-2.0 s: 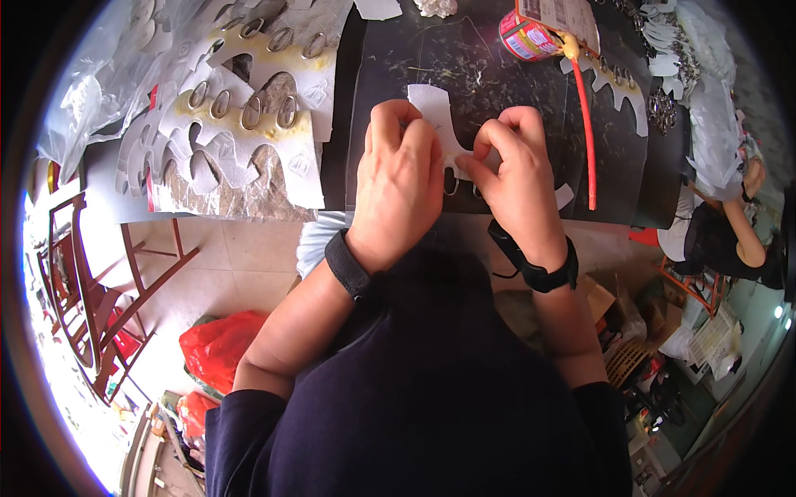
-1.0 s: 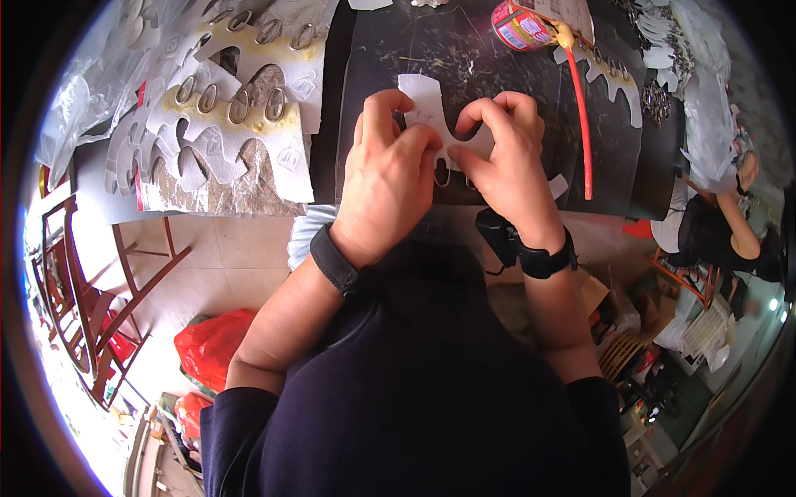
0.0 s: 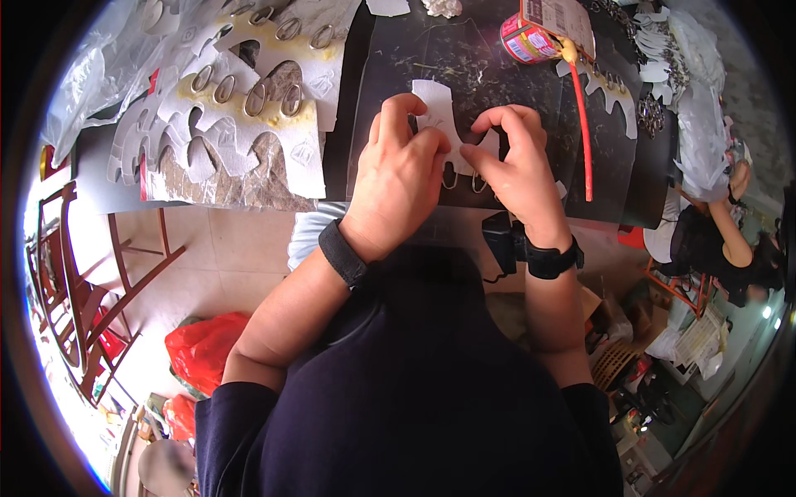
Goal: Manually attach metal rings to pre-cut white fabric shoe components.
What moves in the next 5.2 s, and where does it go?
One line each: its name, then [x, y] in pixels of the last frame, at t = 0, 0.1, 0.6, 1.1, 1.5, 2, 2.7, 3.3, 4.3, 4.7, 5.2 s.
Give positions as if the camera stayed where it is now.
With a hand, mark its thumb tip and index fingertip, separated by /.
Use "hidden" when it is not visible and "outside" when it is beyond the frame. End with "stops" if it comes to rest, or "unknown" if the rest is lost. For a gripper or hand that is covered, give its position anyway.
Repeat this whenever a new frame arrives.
white fabric shoe piece with metal rings: [459, 154] [461, 147] [465, 143] [464, 150] [458, 140] [463, 141] [456, 135] [455, 132] [466, 151] [458, 166] [449, 172]
left hand: [435, 154]/[440, 143] [435, 154]/[440, 142] [431, 148]/[437, 141] [433, 147]/[437, 140] [427, 146]/[424, 124] [427, 149]/[428, 123] [422, 146]/[431, 122] [410, 145]/[407, 110] [404, 107]/[407, 93] [405, 126]/[406, 105] [439, 147]/[432, 129]
right hand: [462, 155]/[477, 129] [458, 151]/[476, 130] [468, 151]/[476, 124] [473, 145]/[482, 118] [461, 141]/[475, 115] [451, 139]/[475, 112] [448, 135]/[474, 103] [456, 135]/[467, 121] [460, 138]/[462, 110] [453, 148]/[448, 130] [452, 144]/[450, 122]

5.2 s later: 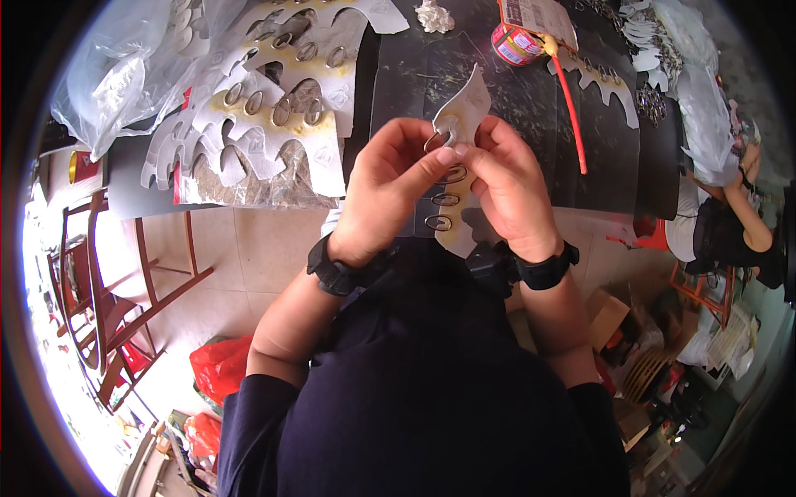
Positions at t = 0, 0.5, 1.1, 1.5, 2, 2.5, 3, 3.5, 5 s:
white fabric shoe piece with metal rings: [458, 171] [459, 206] [458, 191] [461, 172] [463, 174] [477, 177] [468, 169] [457, 174] [470, 173]
left hand: [445, 147]/[439, 135] [452, 180]/[449, 172] [453, 181]/[450, 163] [451, 167]/[439, 154] [461, 165]/[446, 151] [469, 164]/[466, 159] [452, 154]/[449, 148] [445, 154]/[442, 143] [462, 157]/[453, 147]
right hand: [458, 146]/[455, 128] [481, 167]/[499, 143] [507, 162]/[538, 131] [462, 168]/[481, 149] [470, 159]/[481, 152] [485, 161]/[496, 156] [474, 159]/[502, 150] [457, 155]/[459, 149] [480, 164]/[488, 153]

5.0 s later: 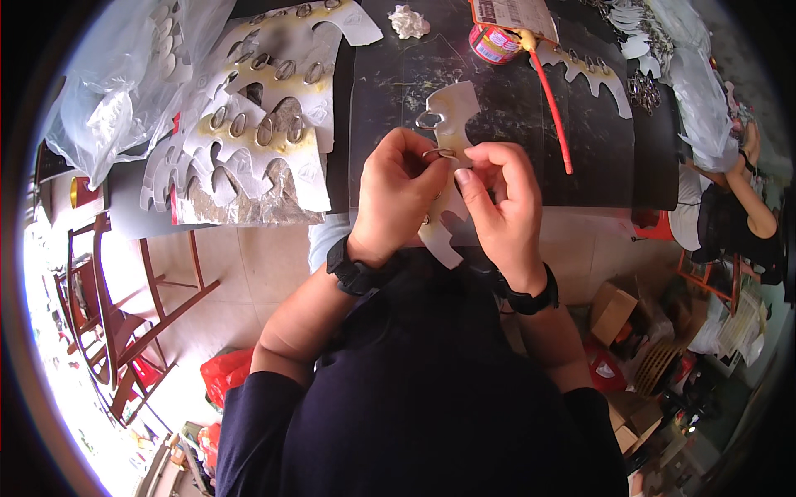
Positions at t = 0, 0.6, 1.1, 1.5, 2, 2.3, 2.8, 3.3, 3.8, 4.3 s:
white fabric shoe piece with metal rings: [450, 179] [452, 186] [454, 185] [452, 194] [450, 192] [448, 196] [451, 191] stops
left hand: [442, 163]/[432, 154] [450, 164]/[435, 160] [448, 174]/[436, 168] [446, 175]/[437, 167] [444, 176]/[430, 173] [449, 177]/[436, 176] [443, 177]/[434, 174] [440, 175]/[433, 166] [435, 176]/[433, 170] [439, 179]/[432, 177]
right hand: [459, 169]/[466, 158] [465, 169]/[466, 168] [462, 172]/[466, 164] [468, 173]/[474, 169] [460, 180]/[464, 168] [464, 176]/[463, 178] [463, 182]/[467, 171] stops

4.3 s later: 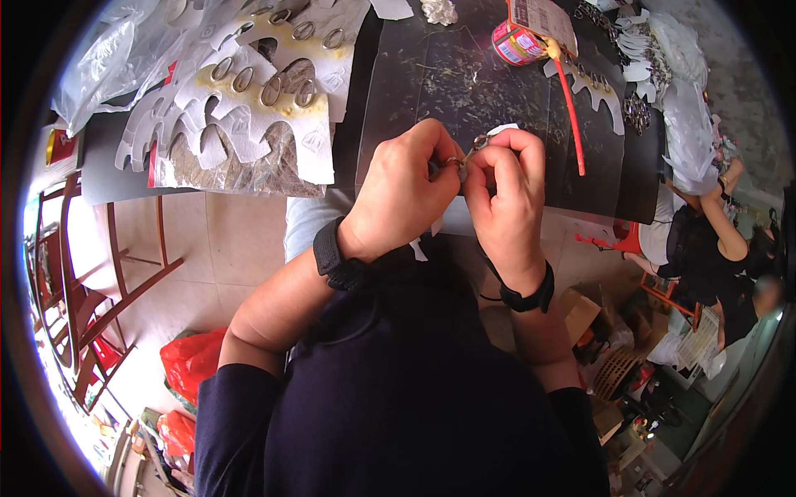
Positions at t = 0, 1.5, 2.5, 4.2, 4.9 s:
white fabric shoe piece with metal rings: [461, 176] [459, 150] [469, 156] [465, 173] [468, 177]
left hand: [453, 165]/[446, 162] [460, 157]/[452, 142] [456, 146]/[454, 131] [446, 147]/[449, 144] [452, 155]/[449, 149]
right hand: [473, 166]/[479, 160] [472, 151]/[483, 148] [471, 150]/[480, 150] [483, 171]/[486, 168] [490, 178]/[492, 175]

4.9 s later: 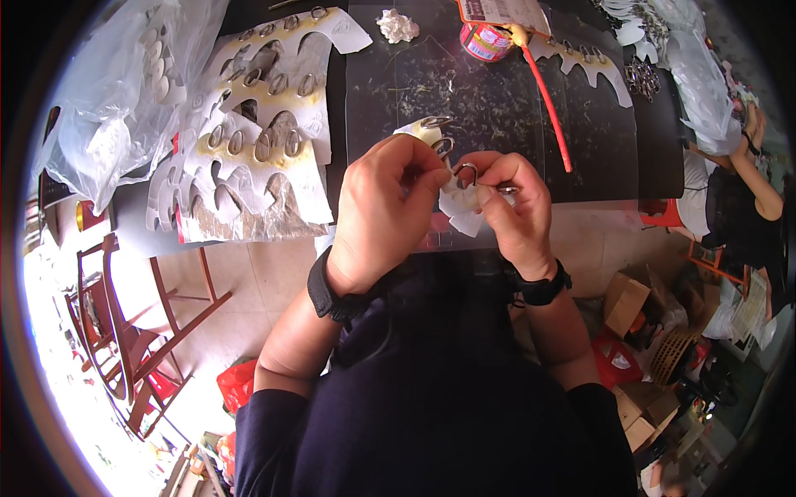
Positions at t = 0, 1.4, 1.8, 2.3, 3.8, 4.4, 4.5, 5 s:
white fabric shoe piece with metal rings: [455, 194] [450, 211] [443, 206] [450, 212] [443, 214] [433, 205] [415, 194] [454, 164]
left hand: [436, 175]/[430, 170] [427, 196]/[424, 190] [422, 199]/[418, 192] [426, 200]/[424, 196] [426, 194]/[435, 198] [418, 203]/[416, 197] [399, 190]/[402, 190] [387, 184]/[392, 164]
right hand: [479, 190]/[480, 187] [469, 199]/[473, 194] [467, 192]/[470, 188] [470, 196]/[471, 192] [467, 201]/[469, 196] [457, 196]/[460, 141] [459, 201]/[479, 134] [466, 168]/[460, 133]

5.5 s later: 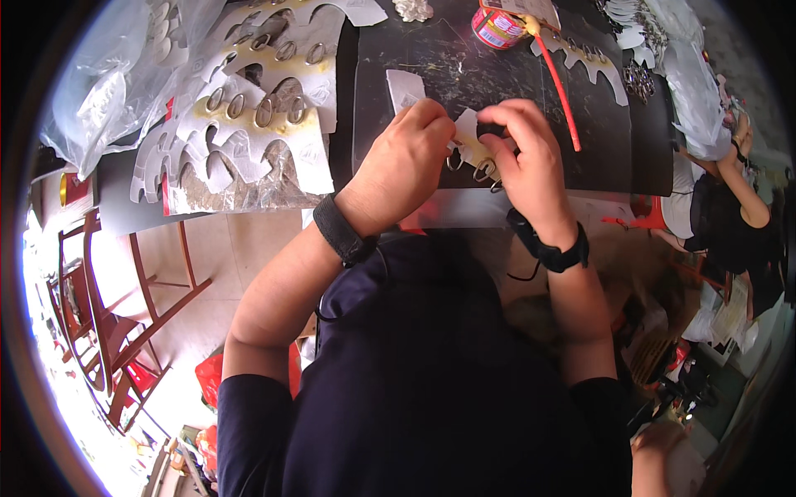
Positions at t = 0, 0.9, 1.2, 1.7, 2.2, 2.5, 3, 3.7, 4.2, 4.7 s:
left hand: [440, 152]/[451, 135] [445, 141]/[442, 136] [441, 141]/[440, 137] [445, 139]/[440, 135] [440, 138]/[437, 133] [440, 137]/[441, 123] [442, 139]/[443, 124] [438, 136]/[438, 115] [438, 136]/[437, 112] [430, 123]/[426, 108]
right hand: [492, 138]/[487, 117] [470, 148]/[476, 136] [470, 152]/[476, 142] [474, 144]/[481, 135] [471, 146]/[482, 134] [470, 147]/[466, 137] [468, 149]/[459, 138] [469, 143]/[469, 132] [463, 139]/[474, 130] [461, 138]/[472, 120]

